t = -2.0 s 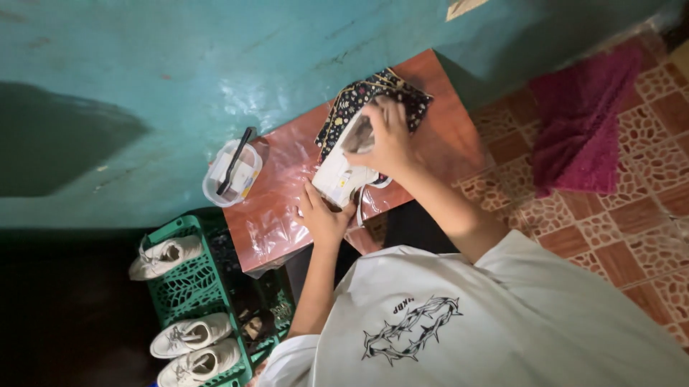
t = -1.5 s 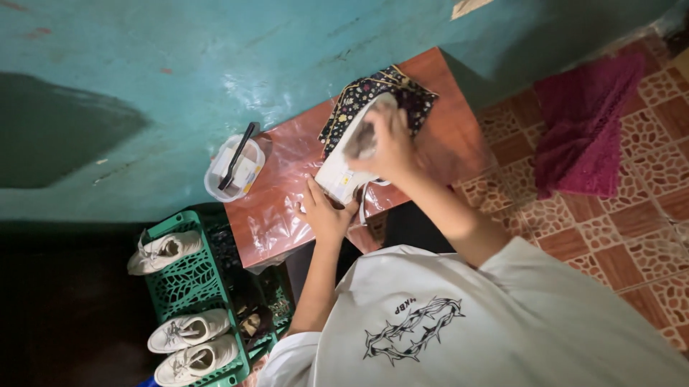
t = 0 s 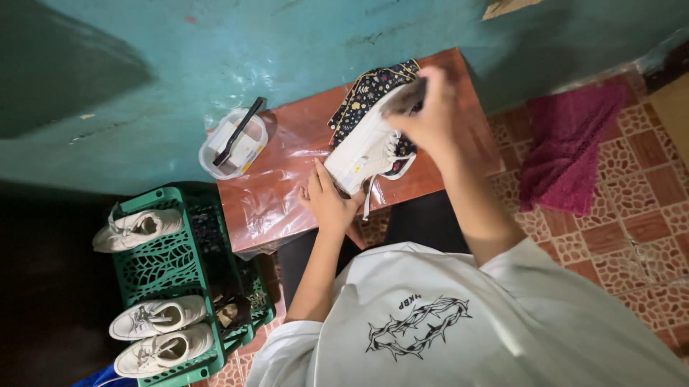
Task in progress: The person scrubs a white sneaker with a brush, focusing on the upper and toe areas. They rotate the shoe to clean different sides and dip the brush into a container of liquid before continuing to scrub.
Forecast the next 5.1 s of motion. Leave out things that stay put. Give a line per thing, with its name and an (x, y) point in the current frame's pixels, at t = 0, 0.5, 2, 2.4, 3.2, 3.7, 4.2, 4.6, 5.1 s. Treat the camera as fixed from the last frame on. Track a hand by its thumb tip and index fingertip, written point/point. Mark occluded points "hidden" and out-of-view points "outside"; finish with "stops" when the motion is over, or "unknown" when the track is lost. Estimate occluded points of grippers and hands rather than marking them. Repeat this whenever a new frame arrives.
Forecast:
white lace-up sneaker: (369, 143) (372, 142) (363, 150) (362, 145) (367, 145) (363, 138) (367, 140) (367, 141) (358, 132)
brown block scrub brush: (404, 99) (415, 83) (365, 129) (365, 139) (393, 105) (364, 161) (389, 129) (394, 116) (421, 97)
left hand: (362, 187)/(316, 160) (362, 189)/(316, 159) (361, 190)/(315, 158) (362, 189)/(316, 160) (363, 187)/(317, 159) (359, 184)/(314, 159) (360, 190)/(314, 158) (362, 186)/(314, 159) (348, 184)/(318, 159)
right hand: (385, 119)/(422, 73) (400, 93)/(436, 56) (354, 145)/(368, 103) (354, 157)/(369, 115) (379, 121)/(408, 83) (358, 182)/(367, 138) (377, 143)/(404, 108) (379, 130)/(411, 99) (404, 113)/(447, 78)

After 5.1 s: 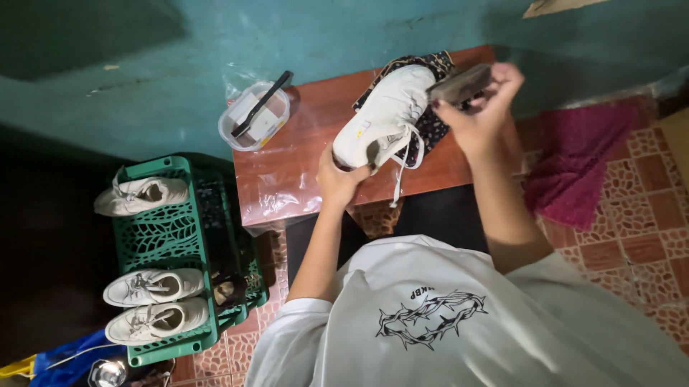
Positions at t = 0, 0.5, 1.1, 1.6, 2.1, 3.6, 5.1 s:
white lace-up sneaker: (385, 118) (386, 126) (386, 128) (386, 117) (391, 106) (399, 103) (397, 110)
brown block scrub brush: (461, 86) (420, 106) (416, 111) (436, 103) (489, 105) (449, 98) (437, 112)
left hand: (370, 169)/(340, 142) (376, 181)/(343, 142) (375, 180)/(338, 143) (362, 165)/(330, 129) (363, 147)/(355, 114) (381, 117)/(382, 122) (388, 126)/(385, 136)
right hand: (440, 101)/(492, 68) (401, 127)/(436, 78) (398, 129)/(433, 82) (418, 122)/(462, 83) (481, 106)/(524, 91) (432, 113)/(482, 76) (418, 135)/(454, 90)

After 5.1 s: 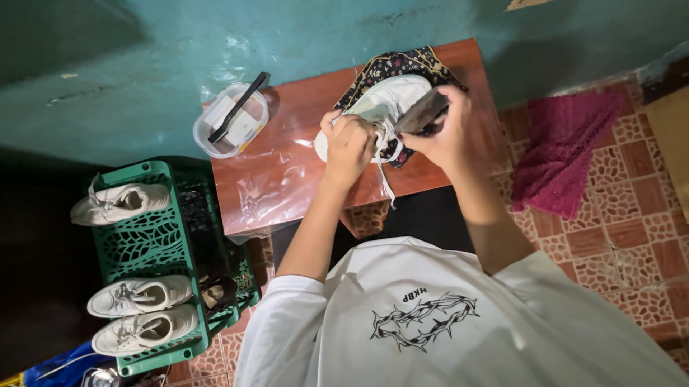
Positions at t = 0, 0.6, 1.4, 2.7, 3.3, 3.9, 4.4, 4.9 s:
brown block scrub brush: (423, 112) (406, 114) (424, 93) (455, 77) (432, 98) (439, 101) (450, 98) (444, 90)
left hand: (373, 128)/(370, 138) (373, 130)/(367, 137) (344, 97)/(333, 91) (346, 98)/(334, 91) (345, 99)/(334, 92) (352, 120)/(349, 119) (367, 124)/(360, 113) (352, 114)/(351, 114)
right hand: (405, 136)/(440, 89) (398, 129)/(439, 83) (404, 113)/(451, 71) (426, 90)/(483, 71) (410, 111)/(450, 76) (414, 111)/(465, 84) (421, 106)/(477, 84) (423, 107)/(476, 65)

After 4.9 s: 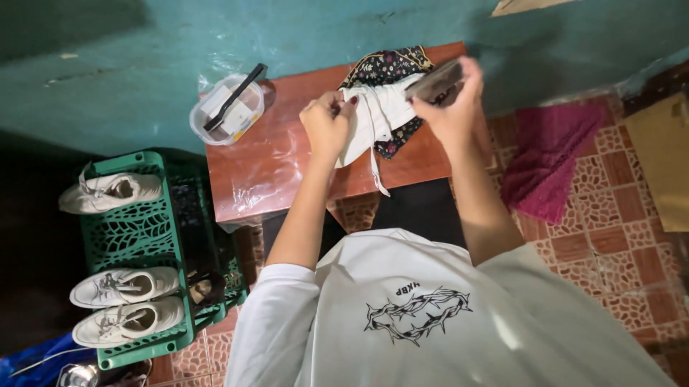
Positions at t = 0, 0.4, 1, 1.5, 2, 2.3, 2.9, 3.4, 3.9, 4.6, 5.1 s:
brown block scrub brush: (435, 82) (444, 75) (425, 77) (433, 81) (443, 86) (443, 82) (431, 82) (373, 143) (395, 116) (383, 131) (379, 135)
left hand: (347, 103)/(346, 103) (352, 102)/(348, 106) (356, 103)/(346, 104) (355, 104)/(337, 96) (355, 102)/(335, 95) (356, 102)/(335, 95) (355, 103)/(335, 97) (351, 100)/(332, 96) (344, 97)/(334, 95) (338, 94)/(327, 93) (345, 101)/(336, 100)
right hand: (414, 98)/(464, 58) (419, 88)/(471, 49) (400, 94)/(446, 48) (409, 86)/(455, 55) (420, 101)/(468, 61) (422, 98)/(468, 62) (407, 101)/(455, 64) (367, 172)/(383, 126) (376, 133)/(405, 96) (370, 152)/(395, 119) (370, 151)/(386, 141)

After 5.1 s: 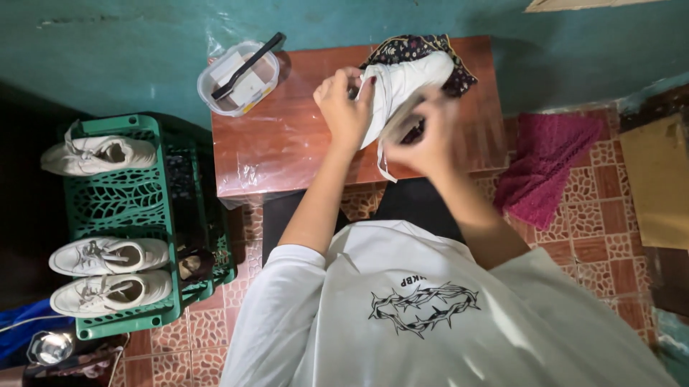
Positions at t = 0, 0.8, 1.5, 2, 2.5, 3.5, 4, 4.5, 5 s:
brown block scrub brush: (405, 119) (395, 139) (413, 118) (402, 124) (426, 106) (484, 75) (447, 91) (435, 82) (480, 76)
left hand: (370, 80)/(361, 78) (371, 78)/(361, 75) (371, 77)/(360, 75) (371, 76)/(360, 74) (374, 78)/(365, 78) (374, 80)/(366, 79) (389, 95)/(380, 95) (391, 99)/(380, 94) (380, 85)/(365, 74)
right hand: (393, 136)/(412, 127) (384, 156)/(404, 146) (393, 125)/(421, 116) (381, 144)/(409, 120) (401, 121)/(446, 92) (461, 91)/(516, 56) (426, 110)/(473, 74) (408, 102)/(456, 56) (451, 87)/(509, 58)

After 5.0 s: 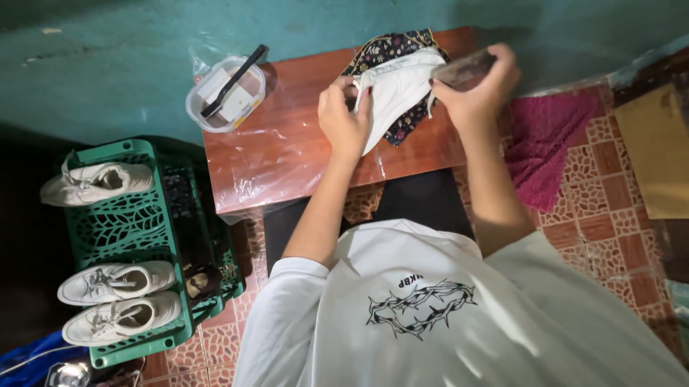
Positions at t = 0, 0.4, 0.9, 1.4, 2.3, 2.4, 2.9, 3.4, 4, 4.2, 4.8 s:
white lace-up sneaker: (394, 92) (393, 95) (383, 94) (386, 97) (396, 94) (395, 93) (396, 88) (400, 97) (349, 95) (335, 102) (307, 119)
brown block scrub brush: (464, 70) (422, 99) (399, 121) (388, 129) (415, 117) (422, 109) (416, 112) (439, 107) (392, 147) (371, 140) (358, 135)
left hand: (366, 89)/(350, 80) (371, 95)/(353, 84) (353, 116)/(331, 71) (359, 118)/(339, 88) (370, 117)/(354, 85) (367, 118)/(353, 85) (366, 114)/(348, 88) (376, 126)/(374, 125) (332, 106)/(336, 112) (315, 116)/(318, 122) (280, 128)/(283, 135)
right hand: (436, 84)/(491, 49) (396, 119)/(428, 74) (380, 143)/(410, 104) (373, 151)/(397, 117) (398, 138)/(432, 90) (401, 130)/(440, 86) (402, 135)/(435, 94) (424, 125)/(472, 93) (388, 168)/(399, 116) (366, 165)/(376, 117) (354, 144)/(369, 108)

